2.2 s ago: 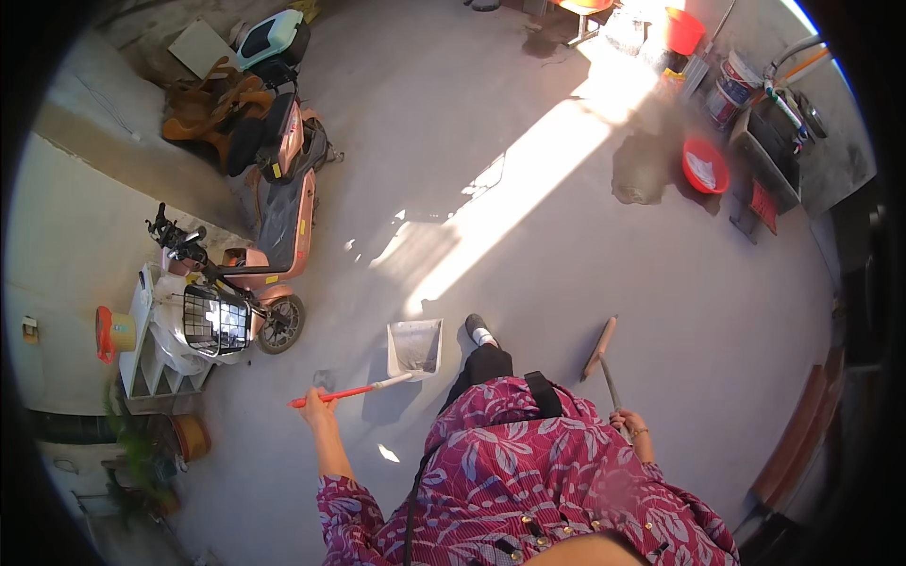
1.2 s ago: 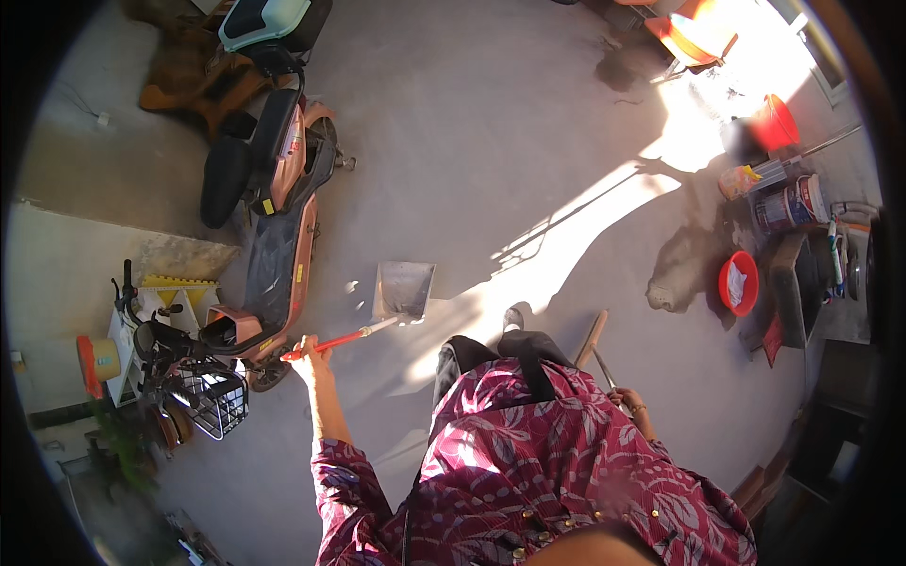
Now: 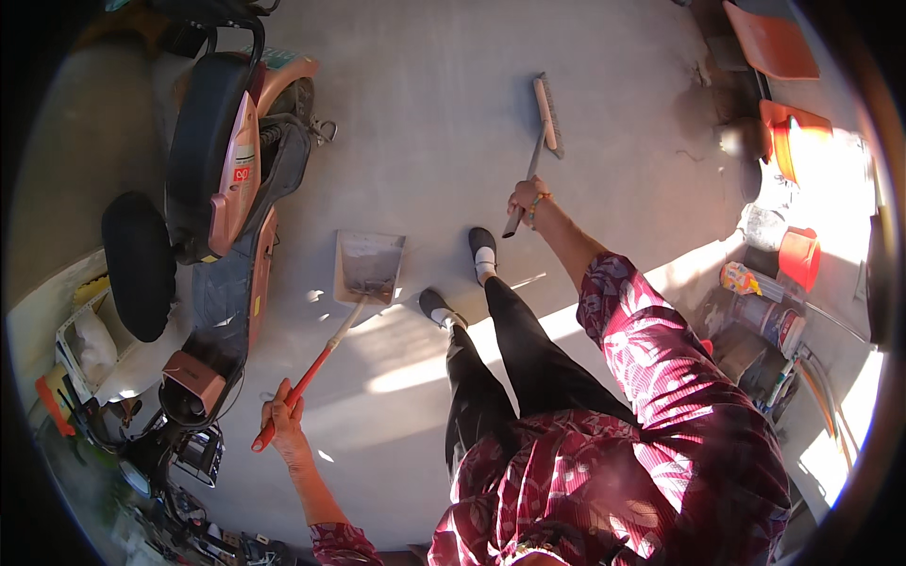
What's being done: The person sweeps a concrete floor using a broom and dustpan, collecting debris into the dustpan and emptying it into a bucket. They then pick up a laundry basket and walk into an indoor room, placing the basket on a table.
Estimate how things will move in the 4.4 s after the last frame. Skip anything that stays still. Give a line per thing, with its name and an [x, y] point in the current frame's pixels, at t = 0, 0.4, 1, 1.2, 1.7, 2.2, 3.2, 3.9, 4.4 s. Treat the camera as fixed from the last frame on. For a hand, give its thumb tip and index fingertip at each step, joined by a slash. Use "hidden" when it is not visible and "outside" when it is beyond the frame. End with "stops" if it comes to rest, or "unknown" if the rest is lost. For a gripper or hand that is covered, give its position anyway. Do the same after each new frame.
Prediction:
white dustpan with long red handle: [368, 273] [363, 282] [350, 256] [346, 261] [339, 290] [336, 336] [364, 409] [384, 437] [390, 491]
pink broom with gray handle: [546, 119] [361, 258] [372, 28] [366, 86] [347, 257] [359, 284] [377, 355] [393, 363] [420, 324]
left hand: [277, 399]/[285, 401] [271, 394]/[279, 398] [274, 403]/[285, 410] [277, 401]/[288, 407] [286, 403]/[298, 406] [293, 389]/[300, 377] [339, 462]/[347, 458] [372, 491]/[375, 482] [388, 535]/[395, 530]
right hand: [518, 185]/[522, 186] [490, 333]/[478, 314] [446, 104]/[444, 96] [492, 179]/[477, 150] [539, 287]/[511, 269] [511, 330]/[488, 310] [525, 387]/[509, 368] [504, 381]/[504, 372] [514, 365]/[511, 362]

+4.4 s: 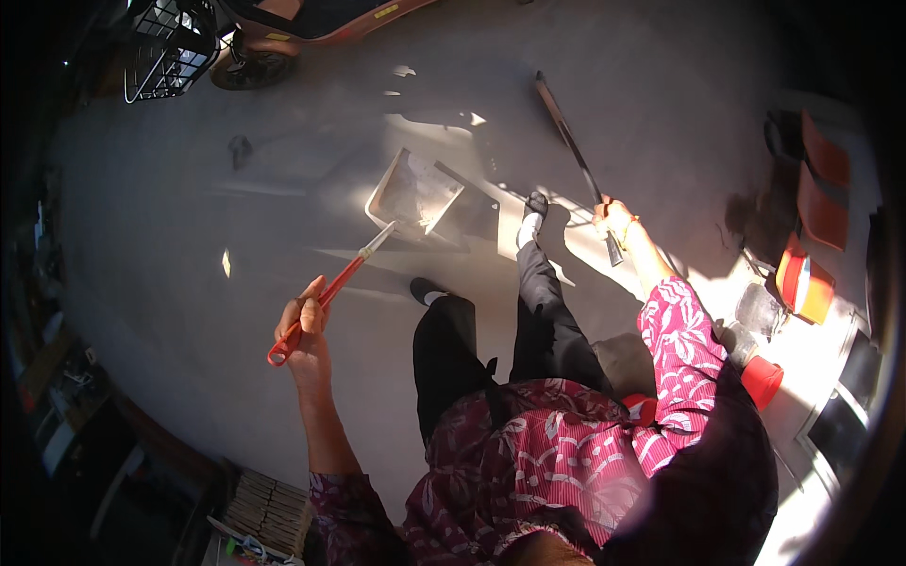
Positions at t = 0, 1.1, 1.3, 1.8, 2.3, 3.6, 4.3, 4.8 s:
white dustpan with long red handle: [411, 197] [375, 295] [363, 316] [302, 362] [260, 381] [270, 365] [228, 398] [209, 406]
pink broom with gray handle: [552, 108] [410, 201] [392, 264] [415, 241] [422, 244] [370, 212] [356, 315] [235, 312]
left hand: [310, 295]/[325, 299] [319, 323]/[329, 322] [313, 336]/[323, 336] [241, 414]/[250, 404] [213, 434]/[222, 436] [210, 434]/[216, 436] [200, 450]/[206, 451] [192, 459]/[197, 457]
right hand: [597, 209]/[593, 208] [483, 290]/[481, 282] [530, 358]/[521, 332] [434, 343]/[439, 334] [460, 374]/[465, 352] [377, 330]/[385, 304] [374, 373]/[372, 370] [316, 408]/[315, 395]

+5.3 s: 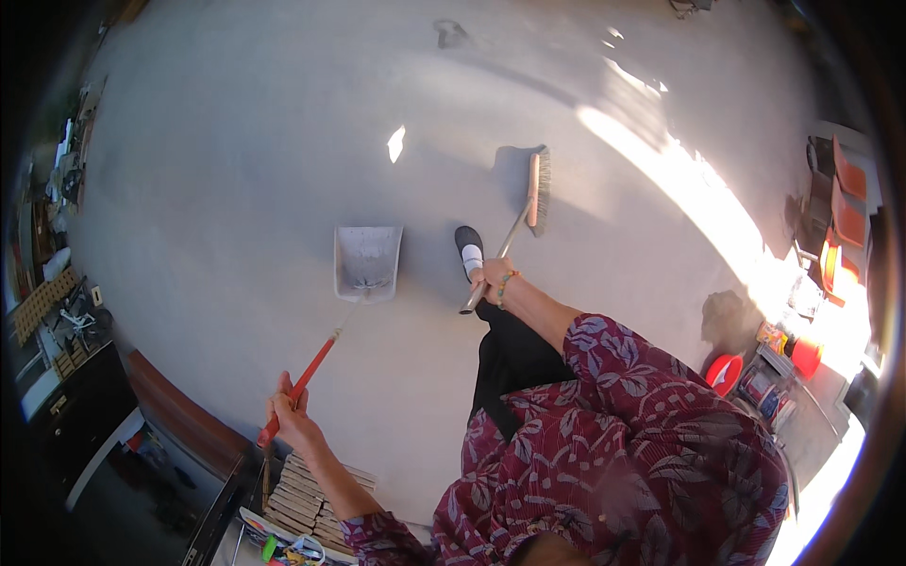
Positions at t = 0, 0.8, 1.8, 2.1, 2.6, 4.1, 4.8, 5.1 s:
white dustpan with long red handle: [367, 266] [300, 205] [284, 202] [290, 207] [294, 208] [302, 197] [302, 205] [302, 209]
pink broom with gray handle: [535, 191] [443, 103] [382, 166] [440, 189] [429, 232] [527, 201] [360, 185] [473, 143]
left hand: [278, 393]/[288, 397] [197, 325]/[206, 329] [195, 224]/[199, 233] [195, 215]/[197, 225] [212, 209]/[220, 214] [208, 222]/[209, 234] stops
right hand: [481, 267]/[480, 267] [446, 209]/[446, 205] [372, 280]/[388, 270] [439, 350]/[451, 329] [376, 288]/[364, 296] [491, 322]/[505, 308] [405, 347]/[415, 320] [447, 244]/[460, 227]

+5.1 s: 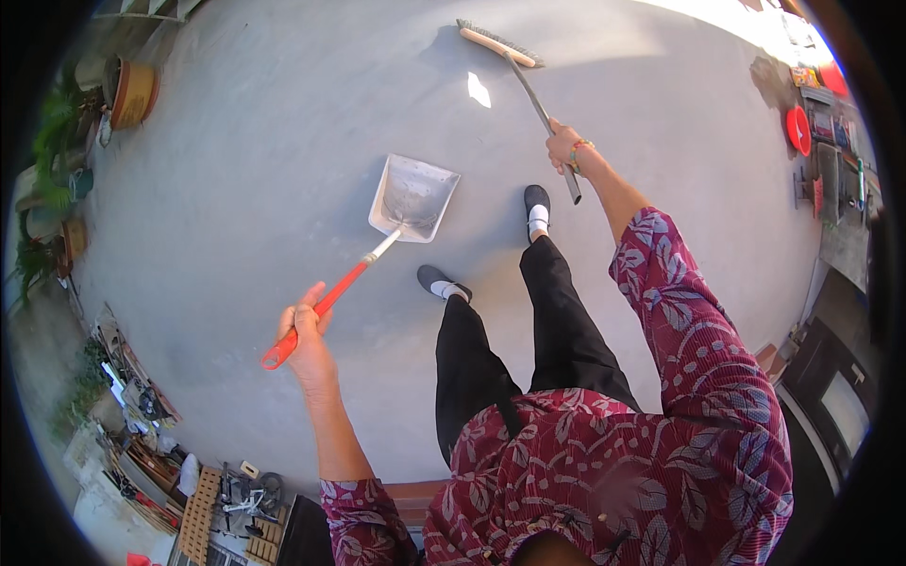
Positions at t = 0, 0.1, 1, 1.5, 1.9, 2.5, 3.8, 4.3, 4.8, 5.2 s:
white dustpan with long red handle: [412, 202] [401, 212] [353, 251] [353, 260] [365, 248] [375, 251] [350, 292] [338, 303] [331, 308] [319, 320]
pink broom with gray handle: [500, 47] [473, 71] [465, 45] [378, 221] [521, 127] [416, 209] [397, 197] [381, 185] [439, 189] [437, 205]
left hand: [305, 305]/[316, 315] [321, 292]/[336, 299] [273, 348]/[283, 359] [274, 334]/[286, 341] [271, 332]/[282, 340] [266, 330]/[275, 339] [265, 370]/[274, 379] [265, 368]/[274, 370] [271, 361]/[281, 358] [285, 353]/[295, 359]
right hand: [554, 150]/[548, 129] [534, 200]/[533, 177] [512, 141]/[506, 129] [541, 301]/[521, 277] [633, 288]/[632, 261] [503, 331]/[498, 302] [535, 321]/[533, 288] [468, 289]/[460, 263] [554, 334]/[551, 310] [486, 326]/[486, 306]

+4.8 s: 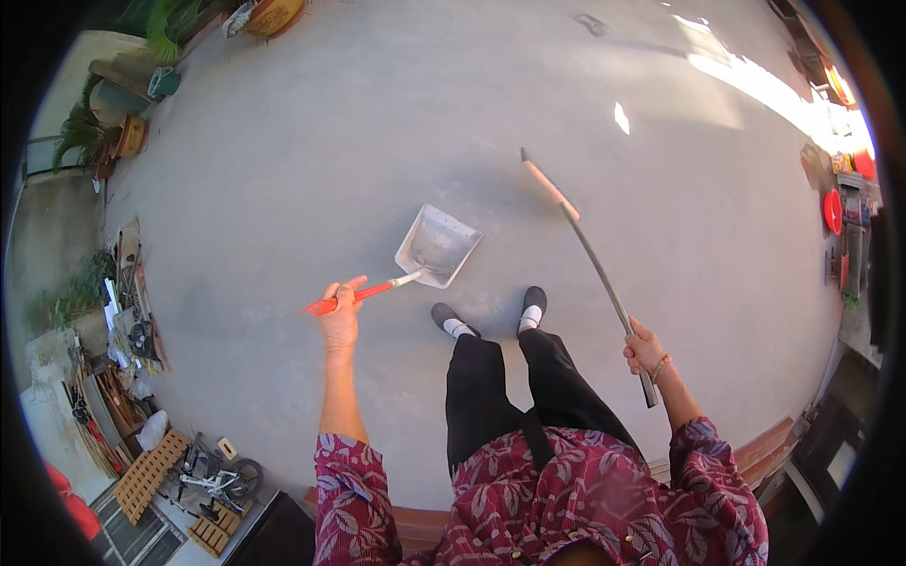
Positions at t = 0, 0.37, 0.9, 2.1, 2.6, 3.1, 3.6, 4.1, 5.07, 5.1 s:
white dustpan with long red handle: [436, 249] [426, 252] [371, 255] [321, 229] [319, 219] [311, 234] [305, 263] [306, 292] [309, 321] [308, 322]
pink broom with gray handle: [551, 187] [541, 204] [523, 179] [382, 64] [380, 168] [361, 130] [372, 243] [377, 131] [448, 164] [443, 173]
left hand: [345, 285]/[356, 288] [370, 277]/[377, 289] [291, 316]/[302, 324] [280, 302]/[292, 303] [267, 301]/[280, 303] [273, 297]/[285, 298] [285, 293]/[297, 290] [285, 357]/[296, 353] [285, 381]/[294, 375] [290, 379]/[299, 373]
right hand: [628, 339]/[625, 319] [559, 328]/[560, 311] [581, 308]/[580, 299] [458, 119]/[457, 116] [496, 228]/[483, 210] [490, 162]/[484, 148] [505, 262]/[498, 242] [461, 182]/[458, 177] [519, 228]/[518, 228] [507, 248]/[507, 252]

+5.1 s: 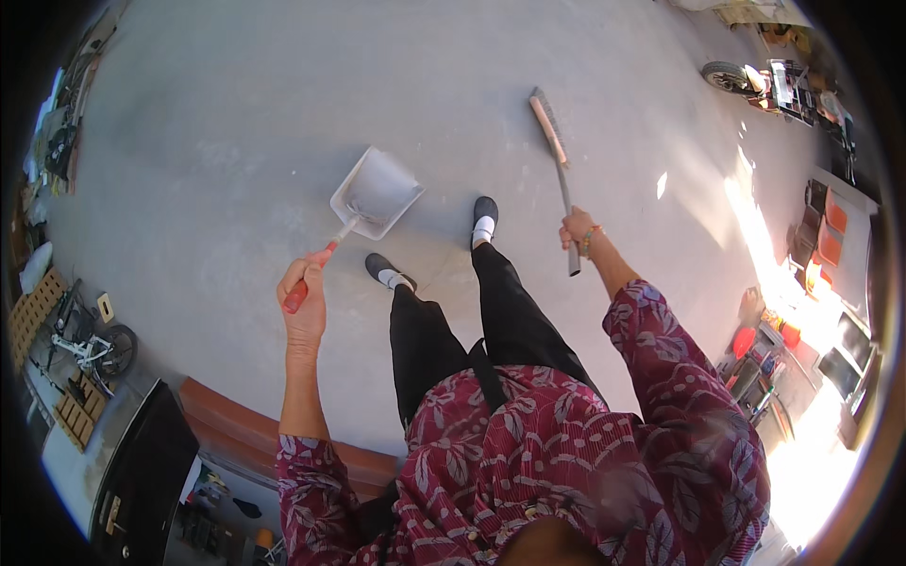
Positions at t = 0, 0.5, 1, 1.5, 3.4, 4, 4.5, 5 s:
white dustpan with long red handle: [374, 197] [364, 212] [350, 221] [347, 234] [357, 224] [323, 226] [343, 219] [364, 214]
pink broom with gray handle: [549, 129] [408, 196] [493, 192] [459, 189] [497, 185] [440, 136] [371, 230] [569, 219]
left hand: [309, 264]/[320, 258] [270, 260]/[284, 259] [264, 270]/[277, 268] [258, 260]/[268, 268] [262, 256]/[273, 262] [270, 262]/[279, 268] [262, 262]/[269, 267] [242, 241]/[234, 247]
right hand: [563, 225]/[562, 228] [489, 332]/[489, 305] [457, 295]/[460, 292] [511, 359]/[518, 334] [438, 306]/[440, 304] [481, 279]/[489, 254] [471, 342]/[465, 313] [540, 337]/[538, 337]

